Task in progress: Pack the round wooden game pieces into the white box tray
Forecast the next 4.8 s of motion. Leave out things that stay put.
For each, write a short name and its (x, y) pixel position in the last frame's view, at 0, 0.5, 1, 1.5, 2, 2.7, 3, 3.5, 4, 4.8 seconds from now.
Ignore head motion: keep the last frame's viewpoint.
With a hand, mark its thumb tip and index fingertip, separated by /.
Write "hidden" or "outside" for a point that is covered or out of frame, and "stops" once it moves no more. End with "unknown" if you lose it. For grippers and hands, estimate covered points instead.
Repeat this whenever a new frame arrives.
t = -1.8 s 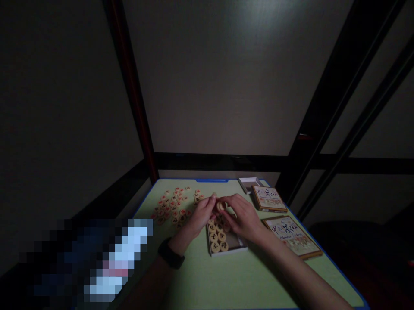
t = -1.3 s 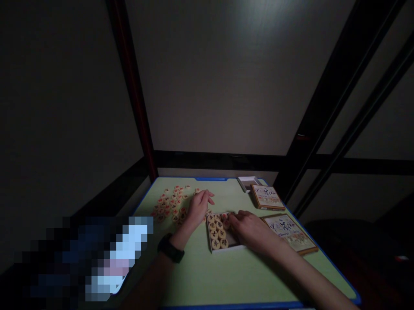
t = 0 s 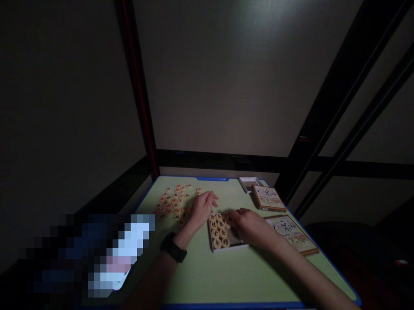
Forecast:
round wooden game piece: hidden hidden hidden (182, 193) (202, 189) (208, 190) (236, 201) (239, 207) (236, 210) (234, 213)
round wooden game piece: hidden hidden hidden hidden hidden (210, 191) (231, 201) (226, 206) (229, 209) (231, 211)
left hand: (213, 192)/(217, 200) (213, 194)/(217, 202) (177, 200)/(180, 200) (181, 203)/(182, 200) (199, 191)/(203, 193) (207, 193)/(211, 190) (234, 207)/(232, 198) (234, 213)/(227, 204) (236, 219)/(231, 207) (235, 218)/(232, 208)
right hand: (237, 222)/(232, 222) (235, 222)/(235, 224) (234, 221)/(232, 225) (235, 222)/(231, 225) (235, 220)/(232, 222) (238, 216)/(235, 216) (238, 211)/(235, 202) (238, 209)/(235, 204) (234, 212)/(235, 210) (235, 221)/(229, 215)

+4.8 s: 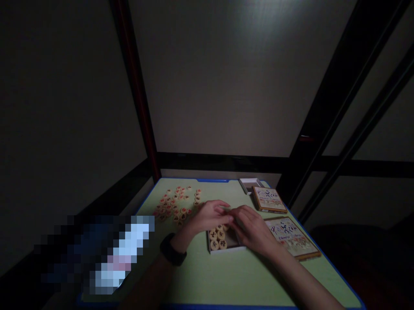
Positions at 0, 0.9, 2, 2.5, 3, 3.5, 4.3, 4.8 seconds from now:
round wooden game piece: (231, 214) (227, 225) stops
round wooden game piece: (228, 213) (230, 235) stops
round wooden game piece: hidden hidden hidden (194, 221) (196, 218) (188, 216) (218, 206) (239, 210)
left hand: (232, 219)/(230, 210) (219, 202)/(220, 205) (211, 192)/(211, 195) (191, 215)/(193, 207) (195, 222)/(198, 220) (189, 221)/(191, 214) (223, 213)/(220, 203) (229, 211)/(223, 201)
right hand: (232, 223)/(226, 217) (235, 238)/(228, 238) (235, 235)/(230, 238) (238, 222)/(239, 225) (241, 217)/(243, 221) (239, 219)/(241, 223) (232, 225)/(231, 213) (240, 214)/(236, 207)

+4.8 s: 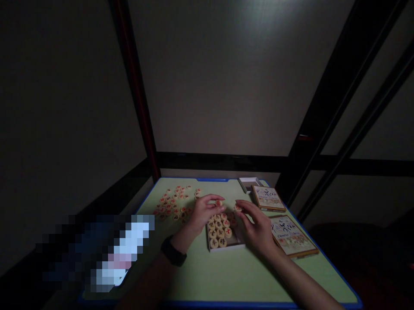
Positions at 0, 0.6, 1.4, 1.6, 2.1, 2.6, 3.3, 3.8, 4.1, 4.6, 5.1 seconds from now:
round wooden game piece: (238, 208) (237, 228) (230, 217) stops
round wooden game piece: (219, 203) (219, 205) (219, 206) (221, 205) (226, 210) (229, 213) (233, 223) (232, 223) (232, 224) hidden hidden
left hand: (228, 210)/(223, 200) (226, 206)/(221, 204) (227, 207)/(223, 204) (228, 208)/(223, 204) (232, 218)/(225, 208) (233, 222)/(230, 213) (223, 208)/(220, 203) (218, 202)/(216, 200) (186, 198)/(188, 199) (187, 210)/(187, 210) (192, 211)/(192, 210)
right hand: (239, 212)/(235, 206) (240, 233)/(236, 229) (241, 236)/(235, 233) (239, 233)/(235, 231) (236, 224)/(232, 220) (235, 224)/(226, 214) (234, 231)/(224, 227) (236, 232)/(226, 227) (235, 225)/(231, 227) (235, 225)/(231, 226) (233, 223)/(228, 224)

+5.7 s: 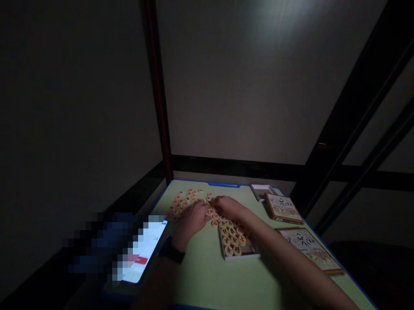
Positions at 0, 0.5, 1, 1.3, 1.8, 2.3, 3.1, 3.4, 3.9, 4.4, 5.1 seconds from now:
round wooden game piece: (206, 209) (209, 206) (205, 211) (209, 208) (219, 207) (224, 203) (248, 235) (248, 236) (249, 246) (250, 247) (252, 249)
left hand: (209, 217)/(211, 212) (210, 213)/(210, 211) (205, 217)/(207, 213) (208, 211)/(210, 207) (214, 213)/(221, 209) (220, 210)/(225, 202) (223, 217)/(228, 201) (222, 216)/(228, 202) (222, 214)/(227, 205) (221, 213)/(227, 208) (222, 213)/(227, 209)
right hand: (217, 209)/(212, 211) (219, 209)/(215, 212) (219, 209)/(215, 212) (221, 205)/(216, 206) (221, 209)/(220, 208) (221, 206)/(225, 202) (252, 243)/(246, 240) (255, 246)/(245, 238) (256, 253)/(251, 254) (251, 254)/(250, 255) (255, 260)/(251, 258)

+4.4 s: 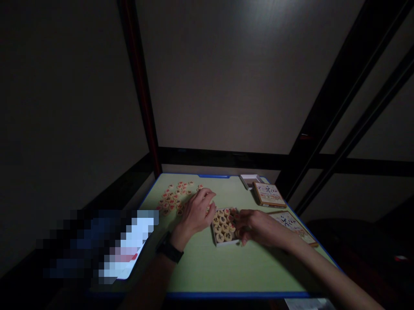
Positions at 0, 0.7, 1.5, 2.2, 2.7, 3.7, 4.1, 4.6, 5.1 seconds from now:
round wooden game piece: hidden hidden (207, 199) (207, 196) (234, 224) (236, 224) (240, 226) stops
left hand: (212, 203)/(217, 198) (213, 203)/(218, 199) (180, 197)/(187, 195) (193, 197)/(196, 199) (199, 199)/(201, 202) (200, 199)/(202, 202) (208, 201)/(208, 207) (242, 245)/(228, 249) (248, 256)/(232, 258)
right hand: (241, 239)/(240, 240) (244, 243)/(241, 243) (241, 224)/(232, 227) (211, 198)/(208, 200) (239, 230)/(230, 231) (236, 232)/(233, 238) (214, 191)/(208, 194) (195, 186)/(192, 190) (191, 205)/(186, 207)

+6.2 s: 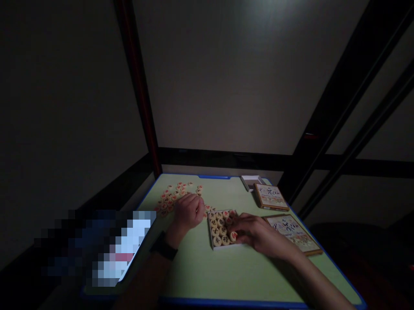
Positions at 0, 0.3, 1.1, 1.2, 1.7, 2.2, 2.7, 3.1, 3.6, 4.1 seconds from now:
printed game box lid: (293, 234) (293, 234) (283, 232) (281, 228) (237, 214) (236, 221) (234, 228) (233, 229) (233, 229) (228, 203)
white box tray: (226, 229) (226, 229) (226, 229) (226, 229) (226, 229) (226, 229) (226, 229) (233, 234) (233, 234) (228, 208)
left hand: (200, 199)/(200, 210) (205, 205)/(205, 213) (209, 212)/(207, 219) (210, 212)/(208, 219) (210, 210)/(213, 210) (212, 211)/(216, 209) (219, 210)/(222, 207) (228, 238)/(226, 213) (226, 249)/(226, 218) (224, 225)/(224, 218)
right hand: (234, 240)/(228, 237) (237, 238)/(229, 233) (283, 250)/(281, 228) (287, 246)/(282, 226) (234, 217)/(234, 210) (220, 222)/(227, 217) (219, 243)/(225, 226) (246, 238)/(243, 227) (246, 250)/(239, 230) (239, 217)/(233, 205)

